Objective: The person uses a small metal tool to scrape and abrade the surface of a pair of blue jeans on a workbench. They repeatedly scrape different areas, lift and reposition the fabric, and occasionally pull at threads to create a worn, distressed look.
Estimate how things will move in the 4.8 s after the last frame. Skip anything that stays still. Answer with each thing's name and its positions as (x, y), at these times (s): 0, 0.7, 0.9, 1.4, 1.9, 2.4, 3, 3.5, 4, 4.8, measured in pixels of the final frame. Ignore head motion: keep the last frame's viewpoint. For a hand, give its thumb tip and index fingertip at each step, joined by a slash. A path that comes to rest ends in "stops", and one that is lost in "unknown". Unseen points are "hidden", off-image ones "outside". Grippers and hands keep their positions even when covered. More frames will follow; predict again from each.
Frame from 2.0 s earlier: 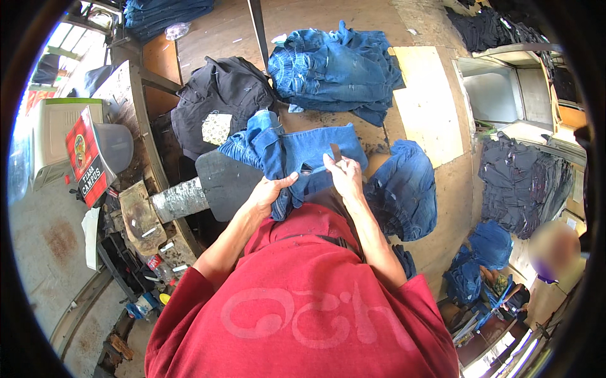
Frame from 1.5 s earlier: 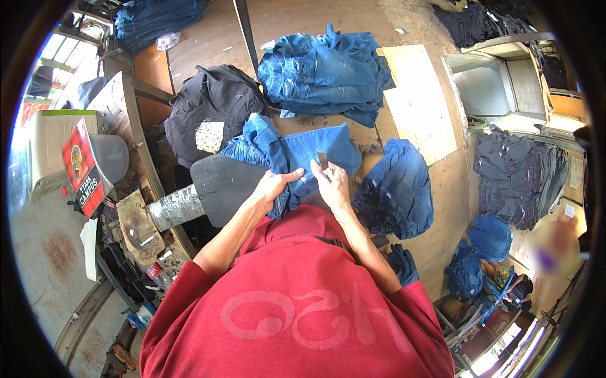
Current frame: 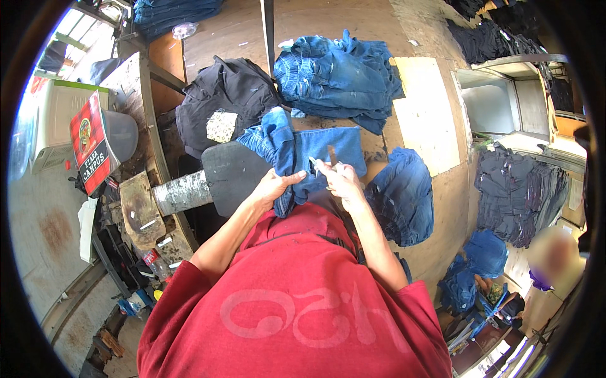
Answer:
flat metal scraping knife: (333, 158) (335, 156) (333, 162) (335, 160) (333, 161) (350, 167) (323, 182) (319, 167) (329, 151) (319, 163)
left hand: (304, 173)/(305, 170) (303, 174)/(306, 170) (301, 173)/(304, 170) (305, 173)/(305, 170) (303, 173)/(304, 170) (303, 183)/(304, 168) (299, 190)/(302, 172) (295, 188)/(299, 171) (284, 186)/(282, 167) (300, 173)/(302, 170)
right hand: (315, 164)/(319, 170) (312, 166)/(314, 169) (316, 169)/(317, 171) (318, 172)/(320, 175) (317, 172)/(318, 175) (335, 168)/(343, 168) (324, 176)/(337, 179) (320, 160)/(333, 159) (321, 159)/(326, 159) (309, 168)/(309, 173)

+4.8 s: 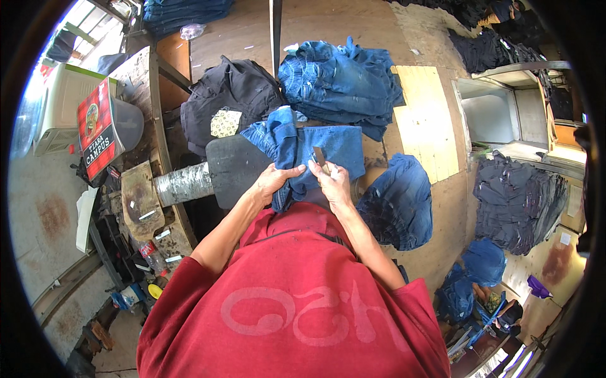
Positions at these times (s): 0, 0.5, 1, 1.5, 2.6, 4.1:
flat metal scraping knife: (321, 159) (316, 164) (321, 156) (326, 164) (292, 139) hidden
left hand: (302, 168)/(304, 166) (299, 169)/(301, 165) (297, 167)/(299, 164) (297, 179)/(298, 162) (304, 177)/(304, 163) (266, 148)/(263, 138)
right hand: (311, 163)/(311, 169) (307, 167)/(310, 170) (309, 166)/(309, 169) (321, 170)/(331, 171) (294, 142)/(299, 142) (405, 151)/(401, 159)

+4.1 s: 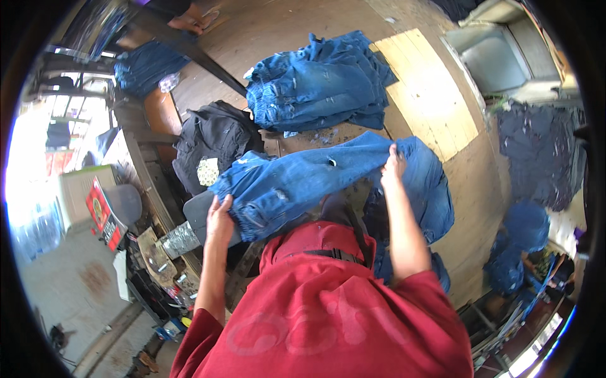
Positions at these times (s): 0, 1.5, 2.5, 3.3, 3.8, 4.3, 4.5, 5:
blue jeans with frayed rips: (303, 180) (314, 81) stops
blue jeans with elastic waist: (421, 194) (421, 194) (402, 160) (258, 193) (271, 193) (287, 178) (312, 168) (305, 174)
left hand: (231, 195)/(229, 185) (284, 140)/(284, 130) (372, 125)/(385, 134) (181, 219)/(192, 214) (185, 224)/(195, 217) (195, 210)/(197, 198) (206, 203)/(200, 190) (222, 197)/(211, 185)
right hand: (390, 144)/(388, 154) (403, 231)/(413, 215) (376, 184)/(391, 170) (336, 188)/(328, 197) (351, 158)/(337, 164) (412, 126)/(401, 123) (431, 123)/(423, 125) (459, 116)/(444, 114)

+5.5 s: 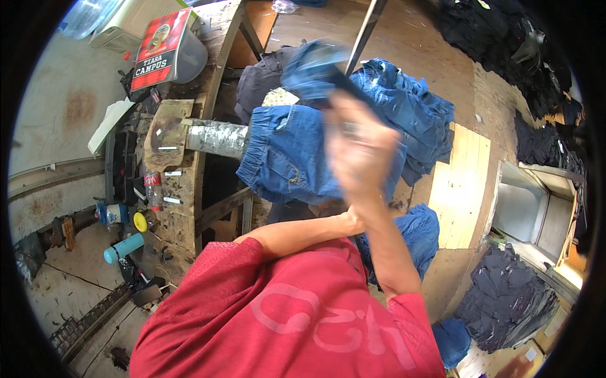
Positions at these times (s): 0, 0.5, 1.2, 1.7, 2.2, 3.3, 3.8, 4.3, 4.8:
blue jeans with elastic waist: (308, 151) (327, 155) (322, 160) (327, 170) stops
small silver blade: hidden hidden (404, 206) (386, 221) (369, 171) (367, 165) (361, 179) (368, 160) (370, 165)
left hand: (376, 219)/(384, 199) (372, 206)/(380, 181) (321, 146)/(325, 108) (367, 144)/(346, 135) (373, 150)/(369, 144) stops
right hand: (334, 122)/(335, 113) (390, 119)/(395, 118) (402, 212)/(404, 209) (383, 210)/(380, 213) (369, 182)/(375, 176) (364, 176)/(367, 167) (359, 188)/(362, 179) (363, 170)/(368, 161) (368, 175)/(371, 167)

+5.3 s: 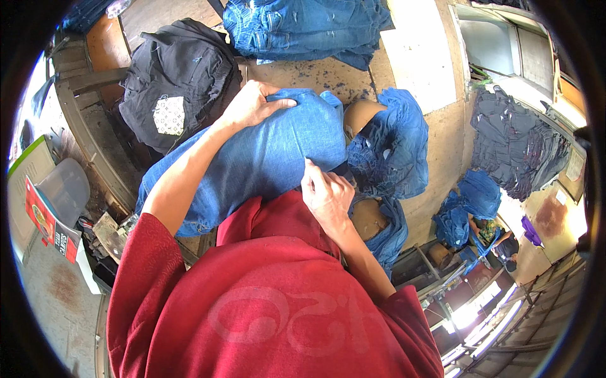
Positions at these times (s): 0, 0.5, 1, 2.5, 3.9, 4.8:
blue jeans with elastic waist: (258, 157) (255, 156) (255, 157) (257, 156) (227, 170) (221, 170)
small silver blade: (307, 161) (300, 132) (299, 123) (312, 144) (347, 149) (216, 189)
left hand: (294, 107)/(287, 100) (294, 105)/(285, 99) (293, 105)/(283, 100) (295, 102)/(286, 97) (213, 152)/(202, 146) (215, 145)/(219, 134)
right hand: (309, 167)/(306, 158) (301, 148)/(301, 137) (301, 137)/(300, 125) (314, 152)/(312, 147) (337, 158)/(341, 156) (221, 195)/(217, 191)

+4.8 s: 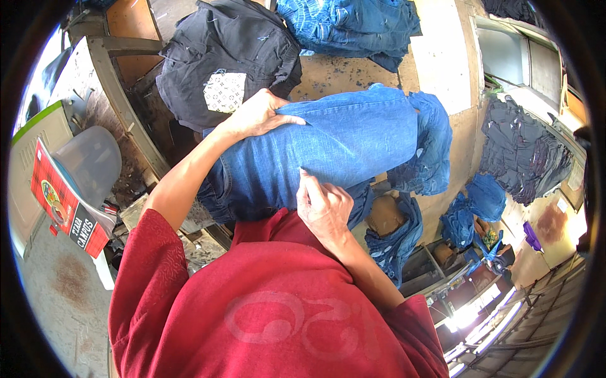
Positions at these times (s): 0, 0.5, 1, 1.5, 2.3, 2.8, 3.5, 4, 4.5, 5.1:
small silver blade: (302, 171) (418, 174) (425, 158) (365, 157) (302, 154) (300, 136) (302, 136) (311, 164) (313, 146) (307, 148)
left hand: (301, 125)/(300, 115) (260, 103)/(255, 79) (277, 213)/(283, 201) (304, 142)/(285, 116) (300, 120)/(290, 111) (301, 120)/(291, 112) (298, 118)/(285, 110) stops
right hand: (306, 177)/(303, 173) (413, 168)/(407, 171) (421, 146)/(419, 158) (365, 163)/(372, 156) (305, 170)/(303, 159) (304, 147)/(302, 141) (306, 151)/(304, 143) (314, 170)/(313, 164) (317, 161)/(316, 151) (312, 162)/(308, 152)

